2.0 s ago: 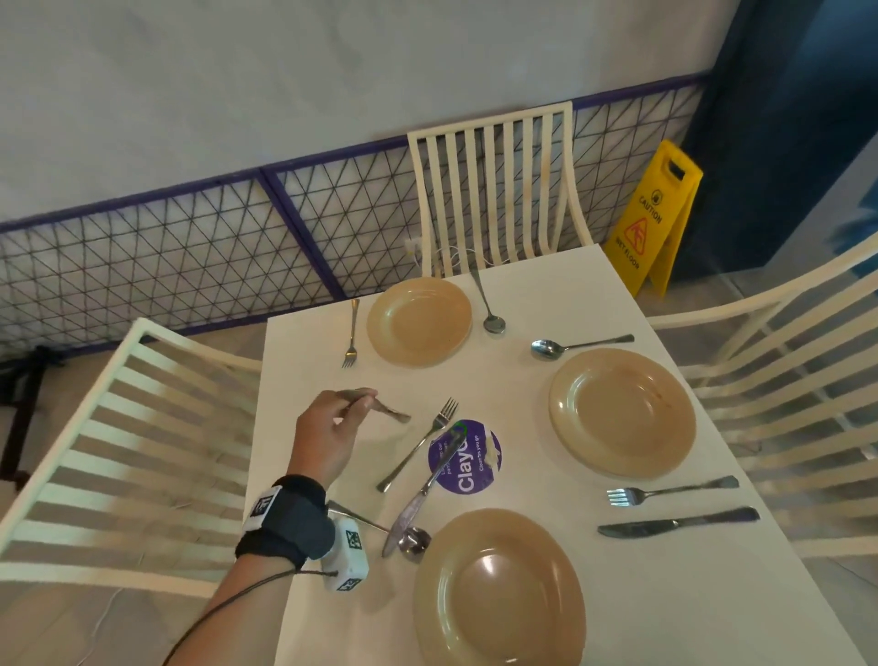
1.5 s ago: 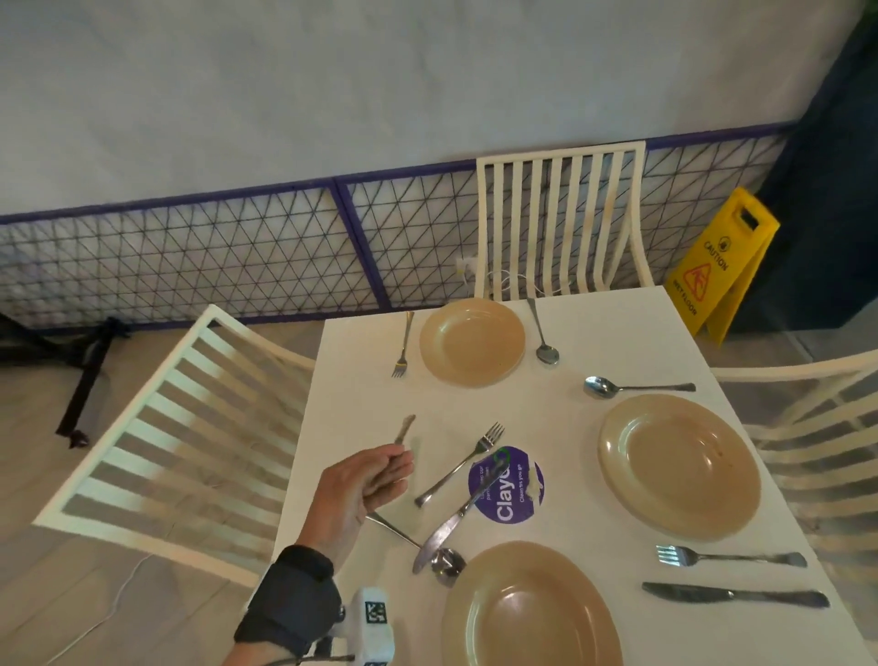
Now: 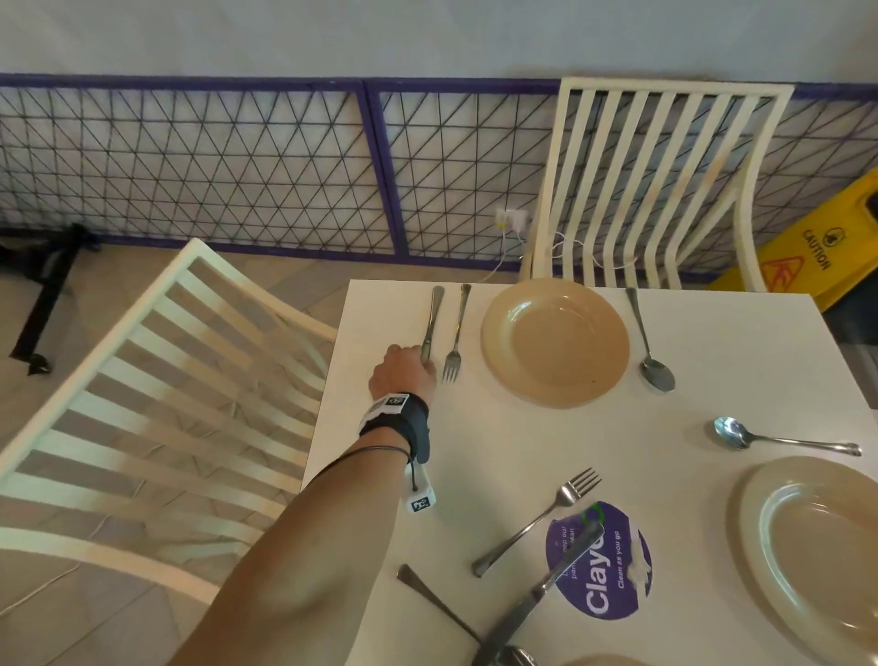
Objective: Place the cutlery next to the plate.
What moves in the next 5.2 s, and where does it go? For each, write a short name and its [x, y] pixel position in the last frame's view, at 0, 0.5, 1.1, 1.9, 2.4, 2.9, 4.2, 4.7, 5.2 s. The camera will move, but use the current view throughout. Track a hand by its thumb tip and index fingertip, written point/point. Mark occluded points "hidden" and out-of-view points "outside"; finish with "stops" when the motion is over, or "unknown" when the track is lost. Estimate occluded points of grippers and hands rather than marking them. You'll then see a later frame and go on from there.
silver spoon: [466, 628] [466, 628] [466, 628] [466, 628] [466, 628] hidden outside [286, 552] [287, 501]
round tan plate: [604, 662] [604, 662] [604, 662] [604, 662] [604, 662] [604, 662] outside [392, 577] [375, 541]

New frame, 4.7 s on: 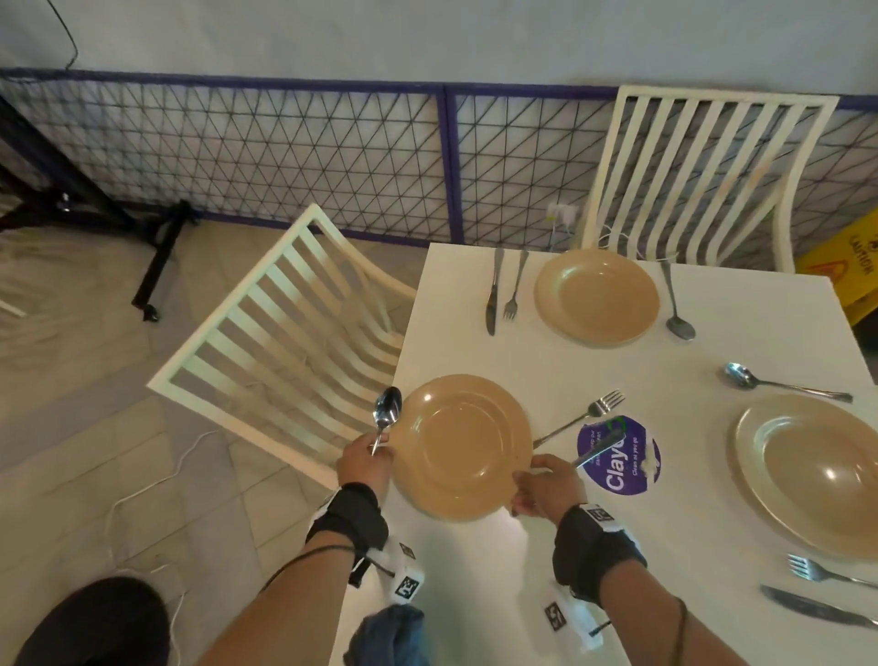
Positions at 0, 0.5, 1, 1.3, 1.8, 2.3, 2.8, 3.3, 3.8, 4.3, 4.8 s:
silver spoon: [383, 423] [383, 394] [399, 372] [478, 372] [473, 350] [466, 358] stops
round tan plate: [460, 446] [449, 424] stops
silver fork: [576, 420] [576, 420] [576, 420] [576, 420] [576, 420] [576, 420] [576, 420] [570, 421] [625, 498] [487, 572] [432, 522]
left hand: [389, 450]/[393, 440] [379, 415]/[389, 405] [386, 386]/[398, 377] [458, 371]/[473, 366] [427, 341]/[427, 336] [423, 346]/[424, 342] [450, 348]/[454, 343] [555, 513]/[563, 508] [558, 512]/[558, 488] [414, 571]/[413, 558] [375, 521]/[376, 507]
right hand: [518, 478]/[521, 470] [497, 463]/[503, 463] [514, 410]/[521, 404] [516, 365]/[514, 363] [520, 360]/[521, 355] [506, 364]/[510, 358] [601, 367]/[597, 370] [617, 390]/[608, 390] [692, 488]/[689, 485] [545, 584]/[548, 578] [486, 538]/[493, 535]

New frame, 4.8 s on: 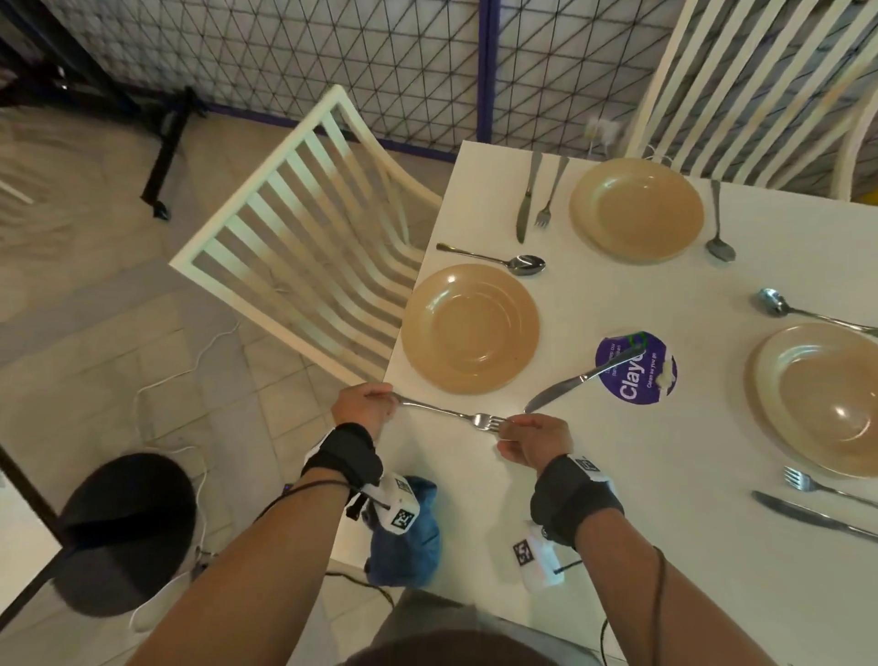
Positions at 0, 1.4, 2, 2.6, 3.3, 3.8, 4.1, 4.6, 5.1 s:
silver table knife: [586, 376] [583, 379] [589, 408] [584, 444] [518, 455] [458, 452] [434, 431] stops
left hand: [394, 409]/[395, 395] [383, 414]/[392, 410] [433, 412]/[445, 412] [557, 422]/[552, 415] [477, 425]/[477, 421] [403, 453]/[410, 441] [393, 436]/[404, 421] [398, 425]/[409, 411] [396, 421]/[398, 403]
right hand: [498, 431]/[506, 429] [579, 354]/[592, 385] [593, 386]/[611, 390] [587, 451]/[581, 458] [569, 477]/[565, 486] [506, 467]/[500, 457] [484, 447]/[484, 439] [481, 459]/[481, 455] [484, 454]/[487, 453]

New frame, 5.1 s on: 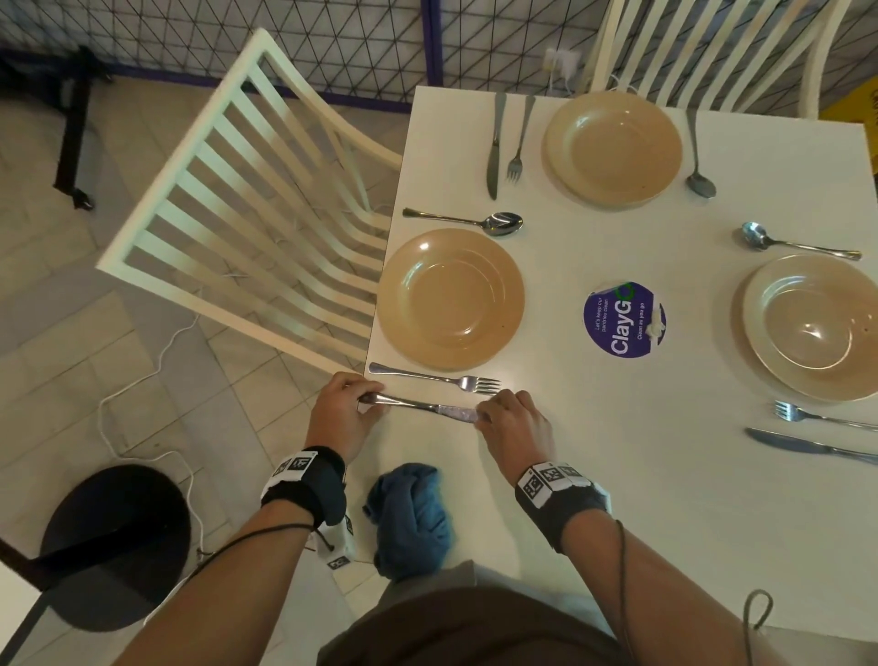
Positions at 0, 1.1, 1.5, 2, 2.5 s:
right hand: [481, 430]/[484, 429] [571, 509]/[579, 480] [571, 504]/[578, 476] [572, 502]/[578, 476] [621, 577]/[615, 575]

